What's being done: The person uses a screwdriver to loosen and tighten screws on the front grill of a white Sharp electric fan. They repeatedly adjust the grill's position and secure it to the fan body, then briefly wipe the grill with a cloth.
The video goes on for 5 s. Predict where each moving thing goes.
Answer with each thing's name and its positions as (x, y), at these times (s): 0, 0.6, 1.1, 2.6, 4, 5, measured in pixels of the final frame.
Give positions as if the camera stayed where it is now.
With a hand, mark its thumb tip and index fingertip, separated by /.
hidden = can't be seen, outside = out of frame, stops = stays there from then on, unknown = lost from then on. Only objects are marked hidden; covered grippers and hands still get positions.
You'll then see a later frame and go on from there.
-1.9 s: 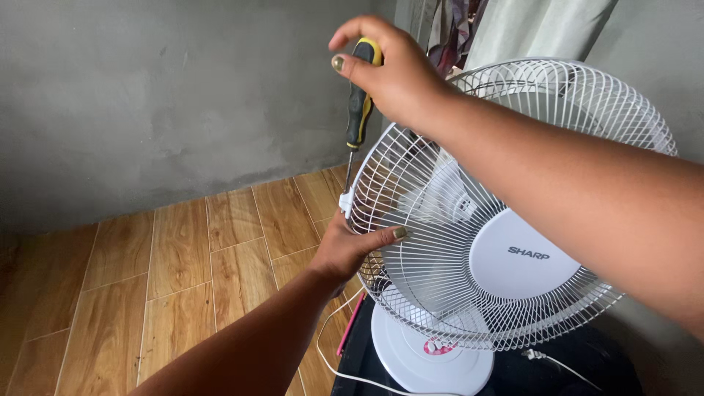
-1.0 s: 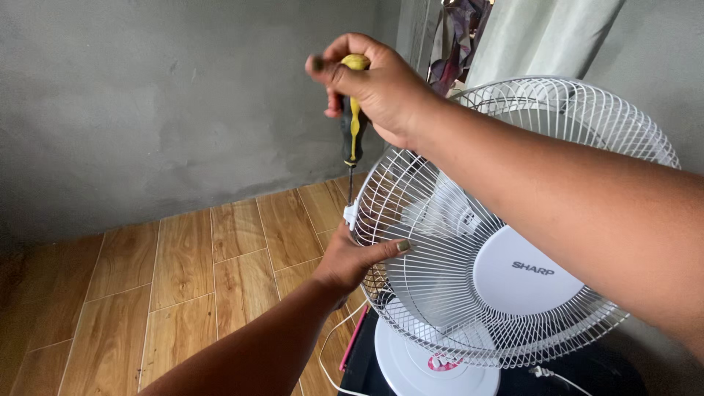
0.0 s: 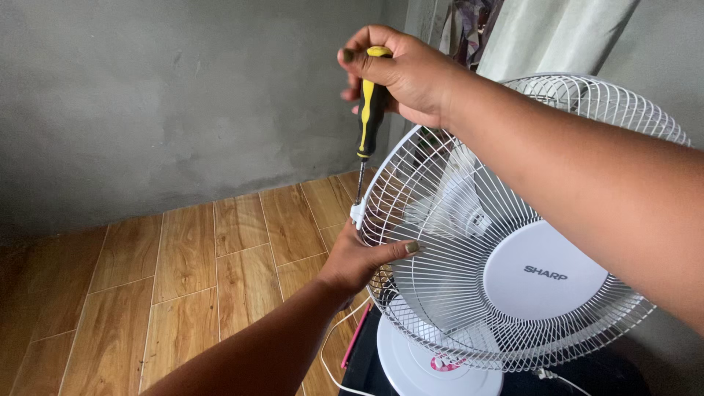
yellow and black screwdriver: (368, 126) (361, 126) (366, 124) (376, 123) (352, 122) (363, 124)
left hand: (412, 246)/(393, 212) (411, 247)/(391, 212) (410, 244)/(382, 209) (409, 252)/(384, 206) (404, 263)/(379, 221) (402, 260)/(390, 218)
right hand: (344, 55)/(346, 61) (337, 73)/(355, 66) (376, 42)/(353, 62) (363, 51)/(364, 70) (346, 57)/(324, 55) (357, 58)/(349, 57)

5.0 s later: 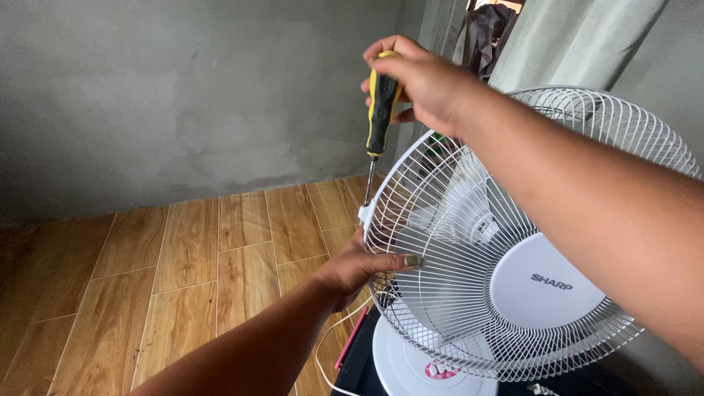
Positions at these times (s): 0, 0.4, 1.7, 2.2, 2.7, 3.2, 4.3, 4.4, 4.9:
yellow and black screwdriver: (378, 129) (437, 59) outside outside outside stops
orange spray bottle: hidden hidden outside outside outside outside outside (564, 385) (536, 379)
left hand: (410, 266)/(398, 224) (386, 228)/(380, 223) (326, 315)/(363, 313) outside outside outside (469, 323)/(456, 308) (410, 262)/(390, 234) (404, 263)/(360, 180)
right hand: (377, 63)/(369, 62) outside outside outside outside outside (660, 293)/(599, 348) (635, 284)/(584, 337) (623, 281)/(550, 317)

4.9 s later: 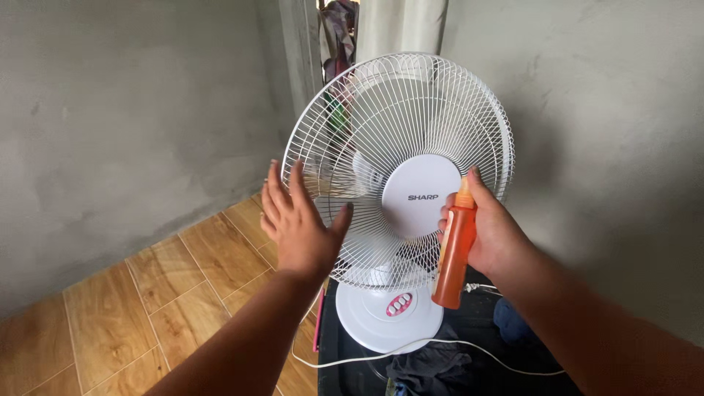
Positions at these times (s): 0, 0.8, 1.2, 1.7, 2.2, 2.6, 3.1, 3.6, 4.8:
orange spray bottle: (455, 244) (472, 239) (475, 228) (512, 166) (549, 297) (527, 331) (495, 342) hidden (570, 319)
dark gray cloth: (431, 371) (431, 371) (431, 371) (431, 371) (431, 371) (428, 383) (437, 381) (519, 329) (454, 136)
left hand: (349, 209)/(295, 160) (343, 206)/(295, 169) (373, 215)/(341, 164) (407, 200)/(385, 154) (446, 359)/(440, 335) (439, 387)/(418, 341) (443, 361)/(431, 342) (503, 277)/(501, 276) (360, 75)/(342, 90)
right hand: (476, 163)/(450, 203) (479, 174)/(468, 201) (480, 152)/(469, 185) (546, 88)/(522, 126) (537, 233)/(531, 263) (526, 291)/(522, 300) (503, 309)/(499, 318) (547, 271)/(512, 298) (418, 176)/(422, 104)

